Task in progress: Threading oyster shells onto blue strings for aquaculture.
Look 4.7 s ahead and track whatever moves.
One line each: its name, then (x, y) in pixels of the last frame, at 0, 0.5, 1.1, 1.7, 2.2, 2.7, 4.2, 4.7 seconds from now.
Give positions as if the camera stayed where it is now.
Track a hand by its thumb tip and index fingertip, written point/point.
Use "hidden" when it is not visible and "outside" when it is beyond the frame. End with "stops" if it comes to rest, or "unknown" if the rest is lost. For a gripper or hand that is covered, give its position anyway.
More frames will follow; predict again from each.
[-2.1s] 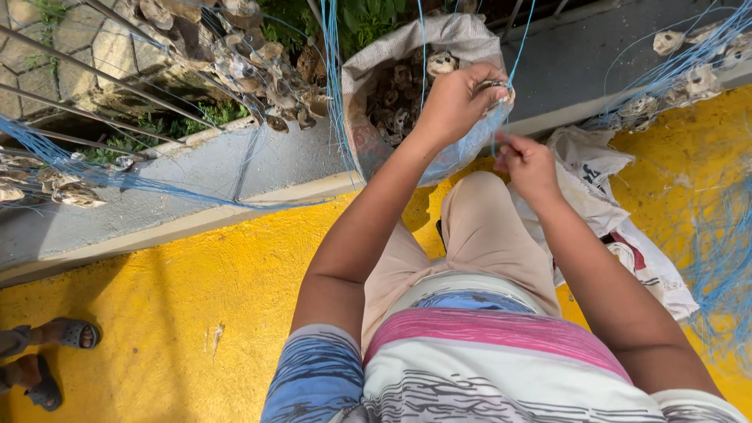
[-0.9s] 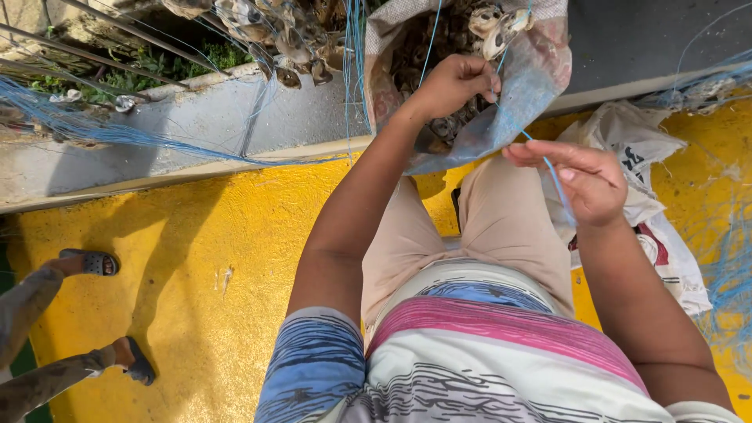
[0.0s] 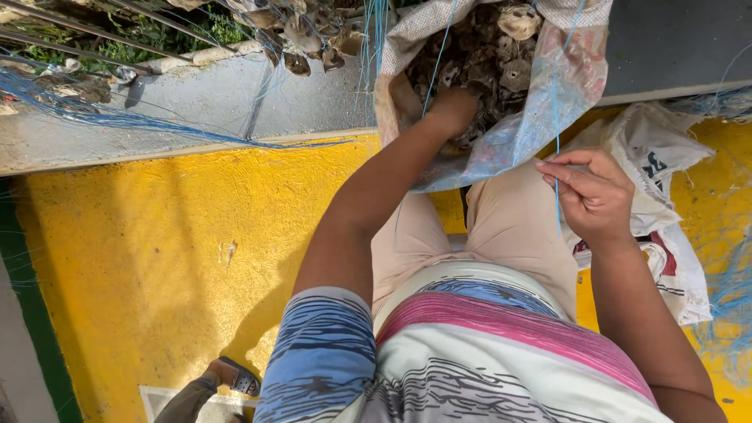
round white oyster shell: hidden (472, 83) (506, 138) (505, 150) (505, 149) (510, 159) (492, 185) (492, 191)
blue string: (557, 147) (572, 160) (617, 96) (579, 91) (589, 89) (550, 96) (511, 138) (514, 133)
cream oval oyster shell: (594, 28) (651, 19) hidden hidden hidden hidden (534, 32) (530, 34)
left hand: (458, 113)/(460, 113) (465, 84)/(459, 70) (483, 135)/(499, 109) (484, 140)/(503, 116) (484, 145)/(503, 119) (491, 152)/(503, 113) (487, 177)/(488, 164) (496, 176)/(500, 174)
right hand: (552, 175)/(543, 164) (598, 169)/(610, 160) (563, 134)/(557, 131) (538, 151)/(536, 144) (541, 150)/(537, 142) (538, 163)/(527, 145) (529, 171)/(538, 170) (515, 147)/(523, 135)

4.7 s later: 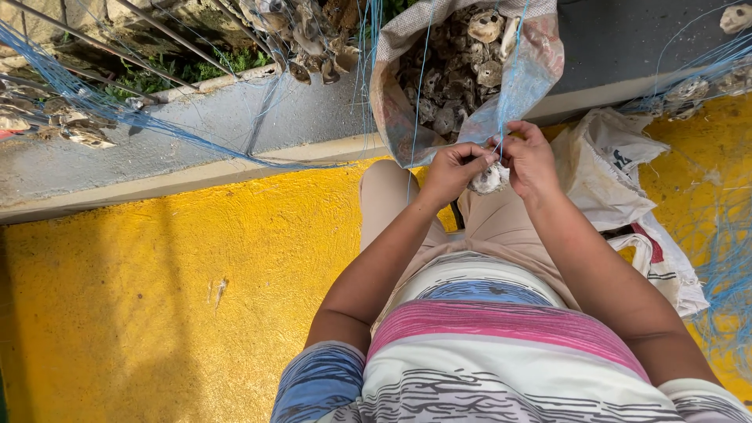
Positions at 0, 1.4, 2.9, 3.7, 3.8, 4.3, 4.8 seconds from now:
blue string: (503, 123) (503, 122) (529, 124) (527, 133) (533, 131) (524, 131) (536, 124)
cream oval oyster shell: (510, 38) hidden (552, 50) (531, 64) (557, 72) (556, 60) (581, 60)
left hand: (491, 160)/(494, 159) (484, 148)/(483, 145) (490, 146)/(491, 146) (488, 151)/(490, 151) (491, 152)/(492, 151) (486, 148)/(486, 148) (496, 153)/(497, 147)
right hand: (504, 138)/(510, 127) (526, 145)/(518, 136) (526, 147)/(519, 150) (525, 154)/(520, 166) (524, 153)/(524, 165) (516, 152)/(514, 159) (518, 148)/(519, 147)

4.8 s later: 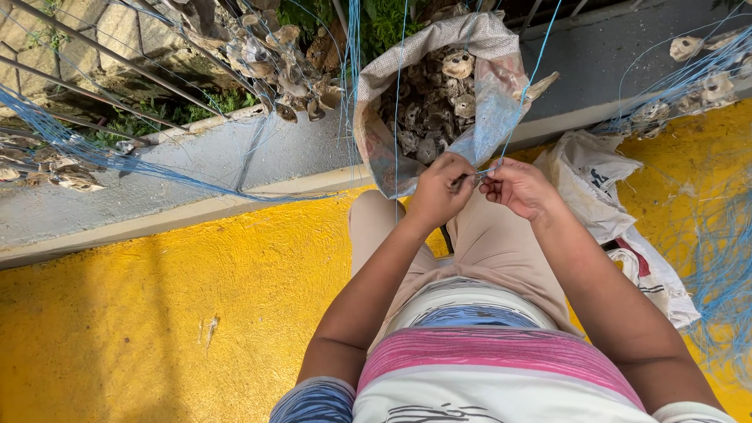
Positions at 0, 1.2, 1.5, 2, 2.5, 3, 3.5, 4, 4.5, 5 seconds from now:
blue string: (505, 147) (476, 161) (477, 152) (469, 155) (472, 157) (473, 156) stops
cream oval oyster shell: (538, 88) (509, 65) (487, 86) hidden hidden hidden hidden hidden hidden (496, 74)
left hand: (471, 176)/(471, 171) (465, 184)/(464, 181) (470, 189)/(469, 188) (465, 183)/(463, 181) (469, 184)/(466, 183) (470, 183)/(468, 183) (468, 183)/(465, 180) stops
right hand: (492, 169)/(492, 168) (481, 198)/(478, 196) (486, 170)/(482, 163) (484, 169)/(486, 166) (485, 170)/(488, 167) (485, 173)/(486, 170) (482, 178)/(479, 173) (478, 186)/(475, 176) (476, 184)/(479, 175) (471, 185)/(473, 180)

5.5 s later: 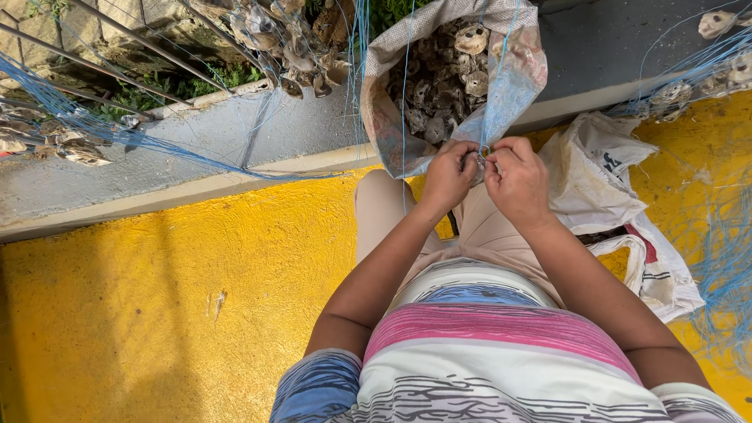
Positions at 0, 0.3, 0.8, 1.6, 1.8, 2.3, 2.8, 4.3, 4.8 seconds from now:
round white oyster shell: (476, 170) (479, 176) (487, 182) (481, 182) (476, 184) (490, 185) (490, 190) (499, 201) (499, 198)
blue string: (484, 129) (484, 131) (491, 126) (488, 127) (485, 128) (504, 133) (512, 135) (510, 146) (506, 146)
cream oval oyster shell: hidden hidden hidden (501, 49) (510, 53) (531, 65) (532, 63) (524, 77) (513, 78)
left hand: (474, 156)/(476, 147) (476, 157)/(478, 149) (488, 158)/(485, 150) (487, 157)/(480, 155) (484, 161)/(480, 159) (496, 162)/(492, 159) (503, 175)/(499, 173) (503, 189)/(499, 185) (498, 187)/(493, 181)
right hand: (490, 164)/(492, 158) (493, 159)/(495, 156) (492, 152)/(494, 150) (501, 160)/(496, 151) (493, 167)/(490, 159) (502, 161)/(503, 157) (505, 172)/(495, 169) (503, 199)/(497, 193) (507, 199)/(502, 194)

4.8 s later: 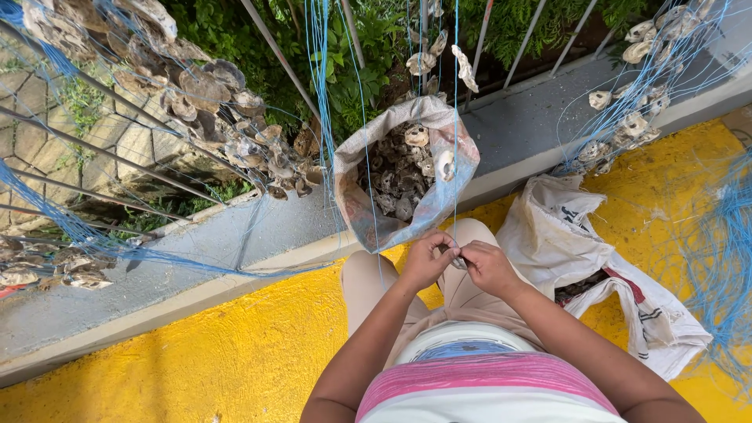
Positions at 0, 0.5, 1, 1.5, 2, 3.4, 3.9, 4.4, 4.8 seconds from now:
round white oyster shell: (461, 262) (457, 259) (450, 264) (441, 287) (448, 280) (501, 198) hidden hidden hidden
blue string: (455, 217) (454, 214) (440, 221) (437, 237) (444, 233) (509, 163) hidden hidden hidden
cream oval oyster shell: (445, 166) (451, 164) (440, 168) (439, 169) (466, 173) (505, 123) hidden hidden hidden
blue string: (368, 165) (368, 165) (368, 165) (368, 165) (368, 165) (313, 192) (371, 209) (384, 160) (466, 148)
left hand: (457, 252)/(452, 248) (457, 254)/(451, 250) (439, 259)/(442, 256) (437, 275)/(438, 274) (440, 268)/(438, 266) (360, 201)/(356, 187) (412, 228)/(414, 227) (394, 167)/(395, 167) (390, 206)/(390, 207)
right hand: (468, 261)/(462, 258) (466, 265)/(461, 262) (462, 271)/(462, 269) (447, 295)/(448, 295) (456, 264)/(454, 272) (505, 184)/(498, 177) (447, 221)/(427, 211) (457, 176)/(454, 168) (518, 176)/(515, 174)

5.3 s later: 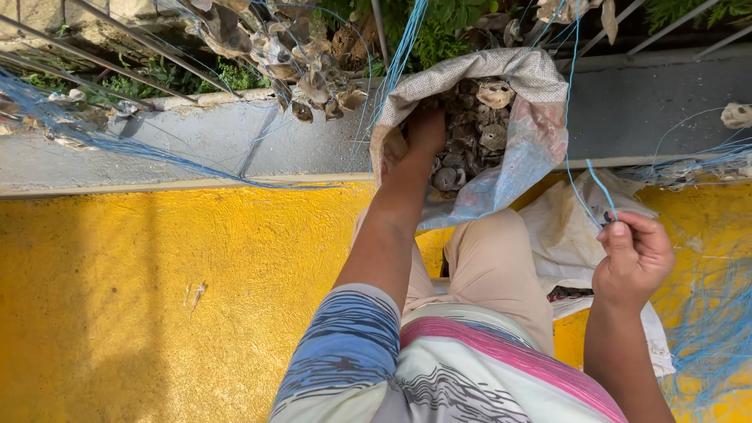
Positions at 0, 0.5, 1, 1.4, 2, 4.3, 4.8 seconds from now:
small white oyster shell: hidden (467, 133) (481, 192) (488, 202) hidden (348, 222) (304, 237)
blue string: (602, 211) (557, 177) (527, 196) (490, 125) (452, 151) hidden hidden
left hand: (437, 125)/(439, 113) (464, 140)/(469, 126) (477, 197)/(484, 159) (487, 213)/(492, 181) (492, 227)/(502, 219) (349, 222)/(352, 215) (301, 234)/(304, 229)
right hand: (618, 225)/(620, 221) (567, 196)/(571, 195) (529, 206)/(531, 201) (498, 213)/(501, 199) (576, 269)/(569, 267) unknown

